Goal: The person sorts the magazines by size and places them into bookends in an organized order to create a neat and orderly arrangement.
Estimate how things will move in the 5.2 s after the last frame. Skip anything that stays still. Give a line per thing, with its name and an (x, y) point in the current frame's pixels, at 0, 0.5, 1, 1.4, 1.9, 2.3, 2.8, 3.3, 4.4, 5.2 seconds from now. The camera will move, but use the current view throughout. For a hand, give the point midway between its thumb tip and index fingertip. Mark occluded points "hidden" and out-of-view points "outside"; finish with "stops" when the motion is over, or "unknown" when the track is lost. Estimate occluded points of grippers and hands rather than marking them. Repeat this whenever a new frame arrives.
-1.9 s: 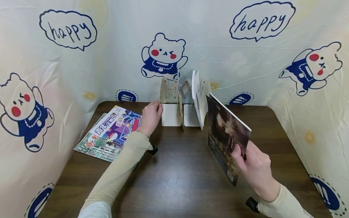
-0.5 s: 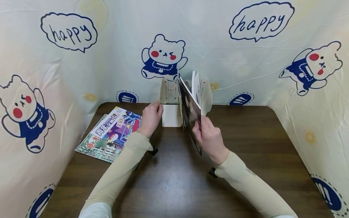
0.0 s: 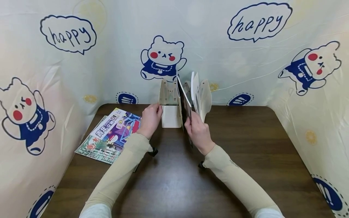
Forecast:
dark brown magazine: (184, 108) (181, 101) stops
left hand: (157, 106) (157, 106) (158, 108) (157, 108) (157, 108) (157, 107) (157, 107) (157, 107) (160, 122) (162, 136)
right hand: (184, 116) (179, 110) (178, 104) (177, 102) (177, 105) (176, 107) (176, 110) (180, 115) (201, 127) (206, 126)

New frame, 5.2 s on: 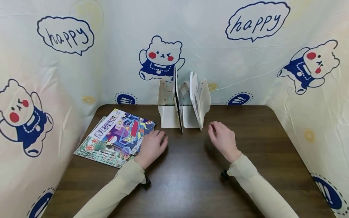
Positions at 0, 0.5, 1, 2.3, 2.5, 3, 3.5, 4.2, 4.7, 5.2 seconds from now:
left hand: (161, 137) (161, 138) (160, 138) (157, 139) (152, 137) (130, 130) (103, 132) (91, 135) stops
right hand: (205, 126) (208, 113) (205, 105) stops

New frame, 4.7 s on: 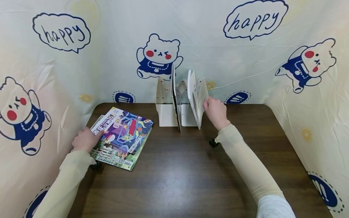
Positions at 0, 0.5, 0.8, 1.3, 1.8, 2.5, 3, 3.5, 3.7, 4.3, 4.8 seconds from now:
purple and white comic magazine: (121, 130) (121, 130) (120, 129) (119, 129) (118, 128) (120, 123) (124, 120) (128, 121) (130, 124) (142, 137) (161, 138)
left hand: (88, 133) (86, 133) (87, 132) (91, 126) (86, 117) (92, 110) (100, 107) (109, 107) (112, 110) (126, 128) (147, 126)

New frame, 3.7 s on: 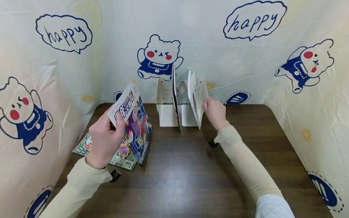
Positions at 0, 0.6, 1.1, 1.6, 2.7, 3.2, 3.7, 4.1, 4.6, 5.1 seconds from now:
purple and white comic magazine: (133, 122) (147, 133) (164, 135) (176, 127) (179, 100) (178, 92) (180, 91) (176, 87) (174, 88) (175, 96)
left hand: (114, 110) (128, 127) (148, 125) (163, 117) (171, 97) (175, 95) (176, 95) (178, 95) (177, 98) (171, 109)

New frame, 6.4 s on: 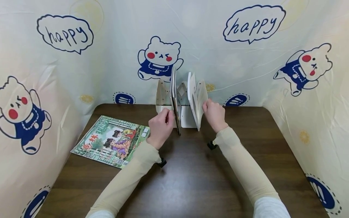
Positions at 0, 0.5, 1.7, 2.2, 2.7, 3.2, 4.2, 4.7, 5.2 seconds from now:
left hand: (165, 115) (145, 122) (76, 145) (73, 147) (72, 150) (70, 149) (75, 142) (71, 134) (72, 126)

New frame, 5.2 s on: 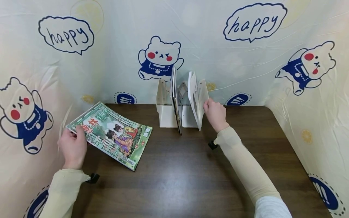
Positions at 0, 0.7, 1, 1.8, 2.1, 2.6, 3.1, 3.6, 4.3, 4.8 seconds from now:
green illustrated magazine: (112, 134) (117, 125) (121, 126) (139, 126) (147, 124) (155, 117) (156, 111) (158, 104) (158, 100) (158, 98)
left hand: (73, 126) (84, 122) (92, 120) (112, 118) (124, 114) (134, 107) (139, 99) (141, 91) stops

